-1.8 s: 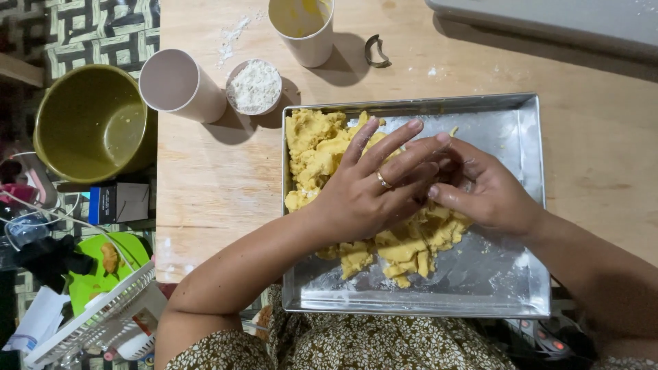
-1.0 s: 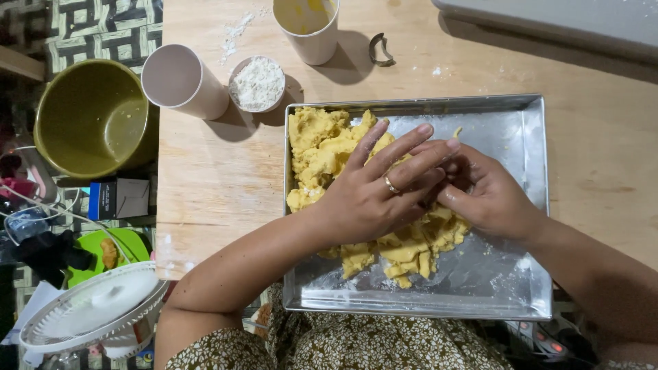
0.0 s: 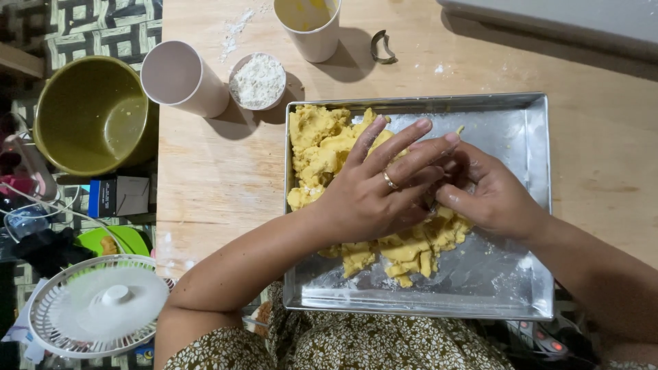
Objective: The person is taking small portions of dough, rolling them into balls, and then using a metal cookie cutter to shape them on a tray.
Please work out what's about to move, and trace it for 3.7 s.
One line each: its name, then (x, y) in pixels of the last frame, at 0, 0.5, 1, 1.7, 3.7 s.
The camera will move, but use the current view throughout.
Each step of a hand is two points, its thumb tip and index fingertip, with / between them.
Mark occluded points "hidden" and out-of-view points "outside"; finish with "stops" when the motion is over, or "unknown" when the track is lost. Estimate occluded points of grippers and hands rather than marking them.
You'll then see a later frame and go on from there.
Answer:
heart-shaped metal cookie cutter: (432, 208) (432, 208) (431, 207) (428, 205) (333, 132)
left hand: (440, 197)/(446, 172) (443, 211)/(446, 170) (443, 209)/(447, 169) (433, 207)/(443, 174) (347, 149)/(334, 105)
right hand: (435, 187)/(410, 152) (434, 188)/(412, 155) (432, 188)/(414, 155) (435, 195)/(418, 156) outside

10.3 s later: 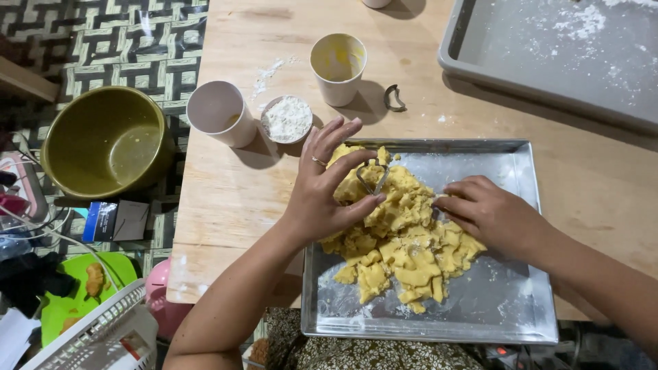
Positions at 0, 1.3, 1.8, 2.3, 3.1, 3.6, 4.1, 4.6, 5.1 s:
small portion of yellow dough: hidden (461, 213) (457, 209) (465, 162) (470, 162) (468, 178) (471, 173) (486, 175) (480, 172)
right hand: (450, 219)/(436, 203) (469, 213)/(449, 204) (465, 213)/(451, 197) (486, 151)/(458, 150) (479, 181)/(458, 147) (474, 186)/(455, 165) (467, 188)/(453, 166) (462, 191)/(470, 182) (470, 185)/(451, 162)

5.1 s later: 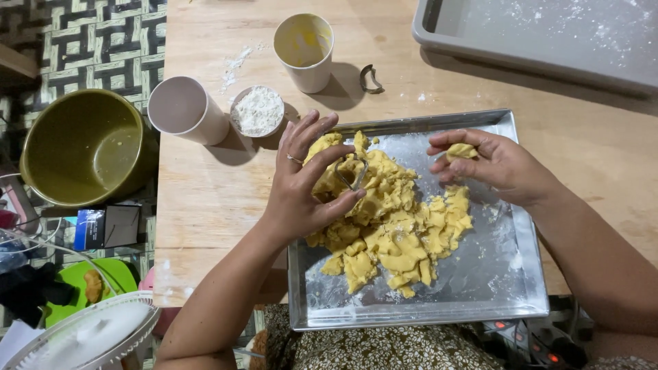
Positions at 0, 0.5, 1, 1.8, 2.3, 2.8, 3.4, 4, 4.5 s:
right hand: (452, 166)/(432, 143) (456, 159)/(430, 140) (450, 165)/(444, 167) (461, 150)/(442, 148) (452, 163)/(438, 147) (445, 170)/(438, 165) (455, 152)/(438, 142) (455, 156)/(435, 155) (454, 167)/(436, 138)

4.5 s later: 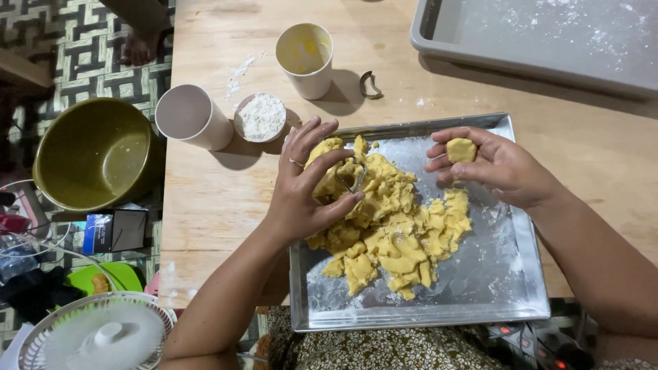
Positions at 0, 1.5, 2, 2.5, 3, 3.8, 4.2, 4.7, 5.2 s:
small portion of yellow dough: (461, 150) (465, 152) (460, 155) (466, 153) (467, 156) (457, 143) (458, 163) (457, 198) (455, 193)
right hand: (453, 169)/(434, 141) (453, 165)/(440, 148) (453, 166)/(437, 149) (451, 165)/(441, 155) (451, 165)/(443, 162) (465, 146)/(439, 128) (463, 174)/(440, 149) (467, 203)/(440, 190) (478, 214)/(446, 201)

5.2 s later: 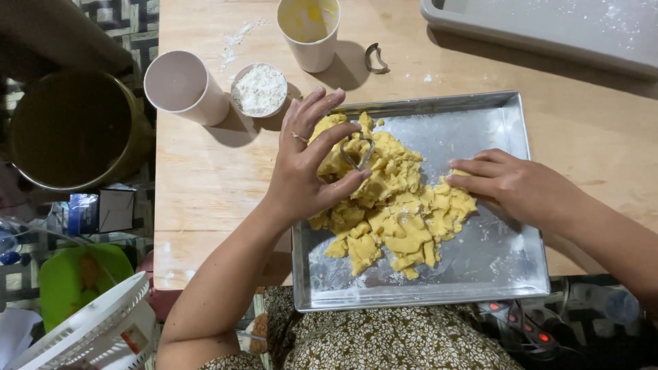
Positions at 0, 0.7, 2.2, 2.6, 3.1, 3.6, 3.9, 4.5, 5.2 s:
small portion of yellow dough: (460, 174) (477, 136) (464, 136) (488, 133) (485, 144) (470, 135) (497, 136) (496, 154) (470, 138)
right hand: (481, 195)/(450, 181) (498, 111)/(462, 131) (468, 134)/(457, 125) (487, 138)/(466, 113) (481, 150)/(469, 144) (474, 130)/(453, 107) (506, 118)/(481, 126) (504, 118)/(490, 162) (457, 151)/(446, 134)

